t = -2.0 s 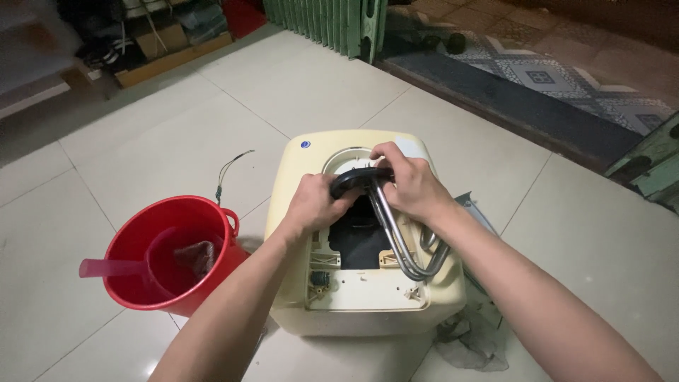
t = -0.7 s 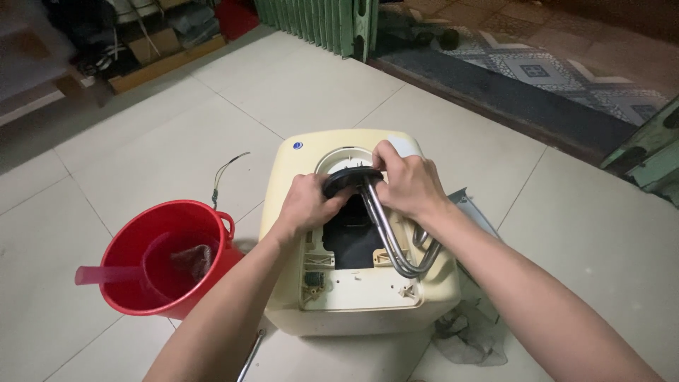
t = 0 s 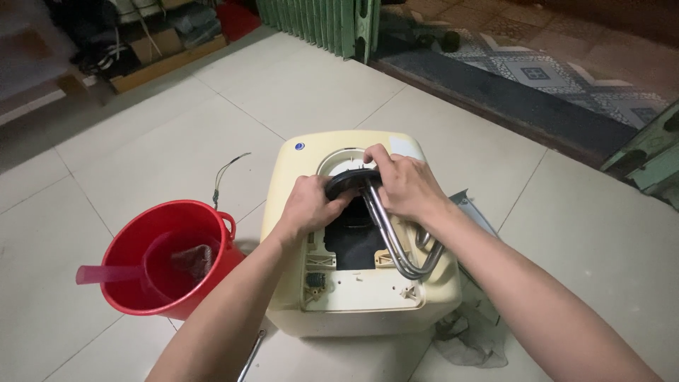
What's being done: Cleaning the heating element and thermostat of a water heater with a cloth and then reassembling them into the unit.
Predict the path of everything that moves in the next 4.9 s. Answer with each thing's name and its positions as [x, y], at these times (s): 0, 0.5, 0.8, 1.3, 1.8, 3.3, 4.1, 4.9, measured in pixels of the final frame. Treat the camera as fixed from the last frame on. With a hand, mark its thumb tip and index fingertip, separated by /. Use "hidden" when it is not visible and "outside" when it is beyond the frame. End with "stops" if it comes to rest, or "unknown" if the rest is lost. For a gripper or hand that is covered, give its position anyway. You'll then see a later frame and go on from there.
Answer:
heating element with black gasket: [384, 219] [384, 217] [384, 217] [384, 217] [384, 218] [399, 227] [403, 235] [402, 238]
left hand: [350, 196]/[336, 207] [350, 195]/[335, 207] [350, 193]/[336, 205] [350, 194]/[336, 206] [350, 195]/[338, 207] [365, 209]/[337, 213] [367, 225]/[337, 222] [371, 224]/[339, 226]
right hand: [391, 183]/[373, 160] [388, 181]/[367, 162] [388, 180]/[369, 156] [385, 178]/[368, 156] [384, 176]/[388, 163] [385, 193]/[377, 172] [386, 205]/[377, 187] [386, 208]/[376, 190]

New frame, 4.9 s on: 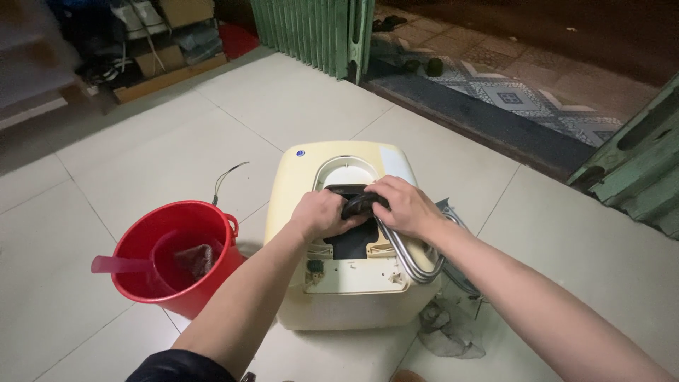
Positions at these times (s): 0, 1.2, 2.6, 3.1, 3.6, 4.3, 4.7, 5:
heating element with black gasket: [390, 231] [397, 230] [408, 235] [404, 231] [402, 228] [392, 206] [381, 211] [384, 213]
right hand: [376, 204]/[367, 189] [382, 206]/[374, 191] [394, 211]/[380, 192] [391, 208]/[374, 195] [385, 204]/[368, 200] [396, 178]/[385, 164] [386, 180]/[377, 169] [375, 196]/[374, 172]

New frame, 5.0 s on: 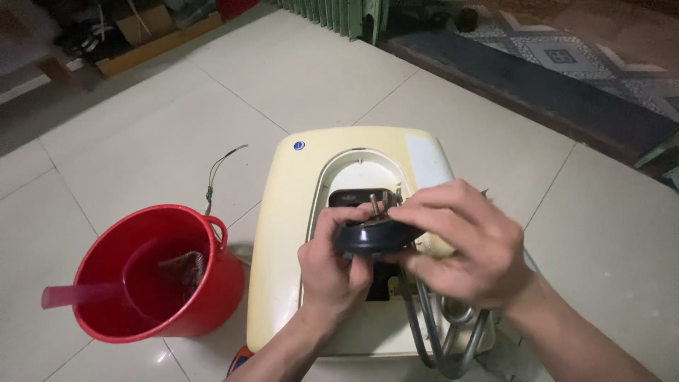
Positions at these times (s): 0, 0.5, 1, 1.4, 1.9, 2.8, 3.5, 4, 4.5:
heating element with black gasket: [408, 271] [402, 265] [394, 269] [385, 272] [381, 280] [419, 291] [417, 283] [416, 283] [406, 286]
left hand: [368, 243]/[362, 212] [367, 243]/[366, 212] [369, 240]/[364, 211] [371, 247]/[370, 208] [372, 261]/[389, 223] [403, 276]/[426, 237] [398, 277]/[420, 230] [408, 319]/[393, 211] [399, 304]/[401, 222]
right hand: [395, 244]/[395, 213] [402, 236]/[389, 219] [386, 254]/[375, 237] [388, 273]/[384, 260] [391, 287]/[392, 274] [432, 236]/[418, 205] [427, 236]/[420, 198] [425, 230]/[426, 201] [413, 226]/[417, 196]

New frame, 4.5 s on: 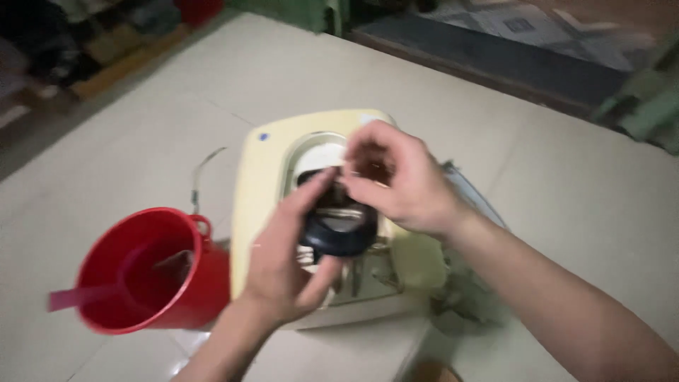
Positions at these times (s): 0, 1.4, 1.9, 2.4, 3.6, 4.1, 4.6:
heating element with black gasket: [342, 233] [333, 232] [334, 233] [331, 231] [321, 229] stops
left hand: [337, 249]/[323, 177] [324, 242]/[300, 182] [329, 237]/[305, 183] [326, 237]/[302, 185] [322, 237]/[295, 184] stops
right hand: [348, 185]/[346, 158] [490, 279]/[487, 253] [494, 273]/[485, 256] [491, 263]/[491, 263] [492, 270]/[492, 242] [492, 272]/[490, 251] [488, 266]/[491, 253]

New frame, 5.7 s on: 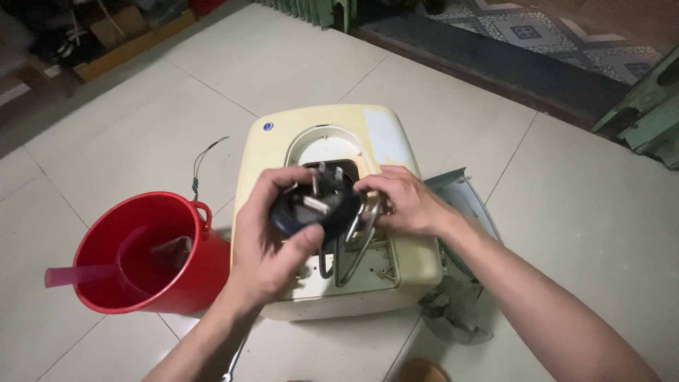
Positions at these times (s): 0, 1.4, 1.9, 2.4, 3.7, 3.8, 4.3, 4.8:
heating element with black gasket: [329, 214] [373, 219] [330, 170] [324, 166] [337, 181] [338, 182] [335, 185] [330, 185]
left hand: [319, 233]/[314, 178] [304, 289]/[334, 193] [294, 186]/[285, 121] [298, 171]/[287, 124] [340, 205]/[325, 161] [343, 207]/[326, 164] [351, 201]/[335, 170] [349, 189]/[335, 161]
right hand: [368, 217]/[358, 200] [365, 195]/[328, 184] [382, 149]/[362, 153] [375, 161]/[372, 144] [334, 188]/[342, 167] [339, 188]/[345, 165] [473, 172]/[482, 170] [482, 251]/[486, 241]

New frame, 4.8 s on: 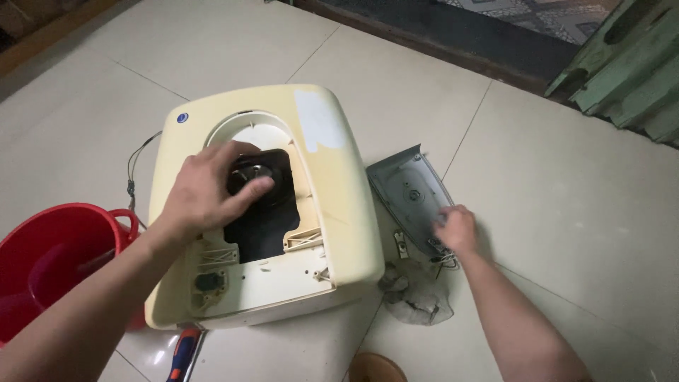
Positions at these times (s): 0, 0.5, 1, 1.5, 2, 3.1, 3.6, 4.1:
small metal clamp bracket: [401, 244] [399, 241] [406, 133] [228, 124] [191, 152] [213, 167] [226, 162] [226, 164]
left hand: [268, 182]/[254, 152] [226, 144]/[221, 137] [217, 143]/[220, 146] [203, 143]/[227, 138] [209, 153]/[219, 143] [232, 175]/[232, 171] [239, 166]/[229, 169] [238, 174]/[225, 163]
right hand: [435, 224]/[439, 213] [399, 233]/[399, 227] [424, 129]/[425, 126] [252, 105]/[255, 97] [237, 156]/[238, 130] [264, 168]/[272, 159] stops

